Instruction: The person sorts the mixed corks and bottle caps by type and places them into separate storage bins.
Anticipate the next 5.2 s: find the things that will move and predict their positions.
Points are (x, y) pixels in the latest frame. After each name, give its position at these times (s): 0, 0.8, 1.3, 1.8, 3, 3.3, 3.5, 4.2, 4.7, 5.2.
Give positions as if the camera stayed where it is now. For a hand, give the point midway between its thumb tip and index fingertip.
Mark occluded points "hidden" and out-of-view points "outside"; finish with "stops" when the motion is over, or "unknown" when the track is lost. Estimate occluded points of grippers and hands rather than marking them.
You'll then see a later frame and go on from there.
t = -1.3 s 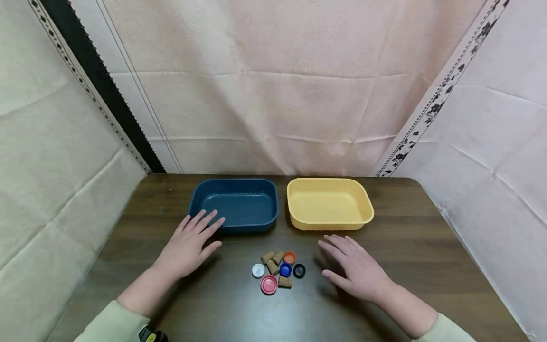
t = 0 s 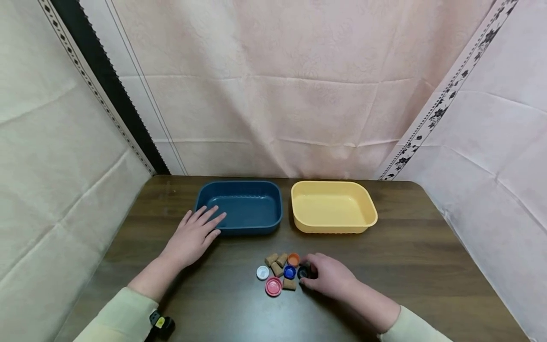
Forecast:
black bottle cap: (303, 273) (305, 270) (305, 259) (299, 245) (265, 210) (250, 205) (241, 202) (229, 199) (231, 202) (233, 201)
right hand: (299, 272) (300, 270) (300, 259) (295, 246) (262, 213) (247, 207) (239, 204) (227, 199) (231, 204) (231, 203)

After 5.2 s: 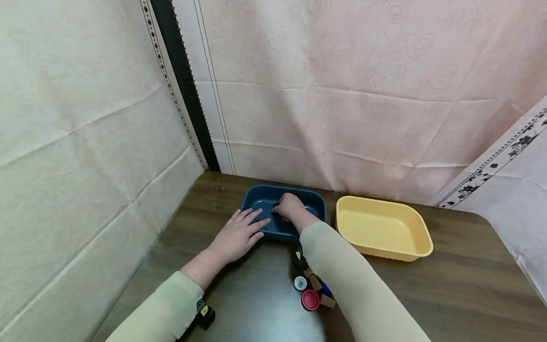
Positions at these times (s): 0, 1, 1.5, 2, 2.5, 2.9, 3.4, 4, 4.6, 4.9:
right hand: (274, 206) (291, 210) (310, 245) (328, 272) (332, 275) (330, 278) (326, 279) (327, 280) (328, 272) (327, 266)

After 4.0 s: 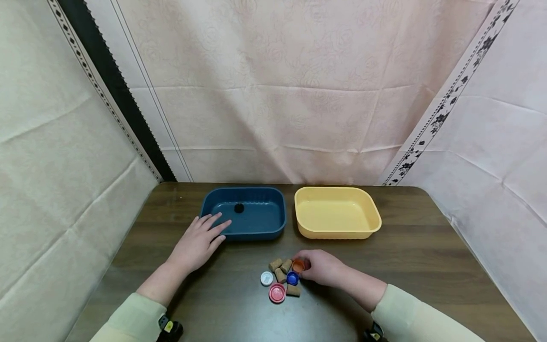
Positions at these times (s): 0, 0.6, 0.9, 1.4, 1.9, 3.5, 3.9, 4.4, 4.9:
orange bottle cap: (299, 265) (299, 258) (298, 255) (286, 240) (269, 222) (253, 201) stops
right hand: (293, 268) (293, 260) (291, 255) (281, 241) (265, 224) (250, 204) (249, 204) (251, 199) (257, 199)

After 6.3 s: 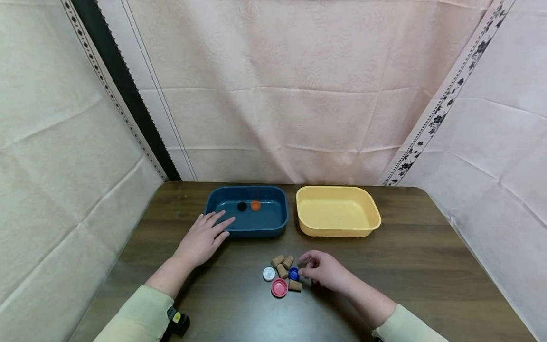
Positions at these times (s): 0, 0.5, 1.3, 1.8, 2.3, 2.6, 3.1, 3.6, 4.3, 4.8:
blue bottle cap: (294, 274) (294, 274) (296, 272) (297, 271) (298, 269) (299, 268) (297, 260) (288, 247) (270, 221) (256, 202)
right hand: (296, 267) (294, 273) (292, 273) (290, 272) (292, 271) (293, 269) (291, 261) (283, 247) (267, 222) (252, 203)

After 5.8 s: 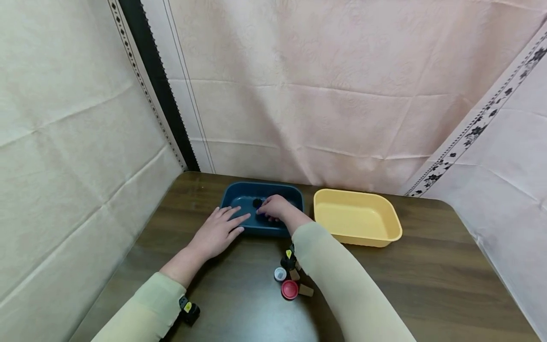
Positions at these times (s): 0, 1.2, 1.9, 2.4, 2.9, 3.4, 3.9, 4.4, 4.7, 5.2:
right hand: (257, 211) (258, 209) (270, 203) (280, 222) (294, 254) (292, 268) (283, 284) (284, 289) stops

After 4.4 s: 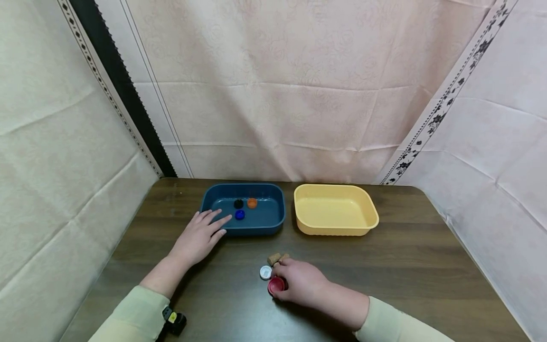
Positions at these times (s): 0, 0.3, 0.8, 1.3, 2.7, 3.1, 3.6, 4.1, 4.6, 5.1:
red bottle cap: (276, 286) (276, 286) (276, 286) (273, 278) (263, 231) (256, 211) (250, 207) (253, 210) stops
right hand: (270, 287) (271, 289) (272, 290) (269, 280) (261, 233) (254, 213) (249, 209) (250, 213) (252, 216) (250, 211)

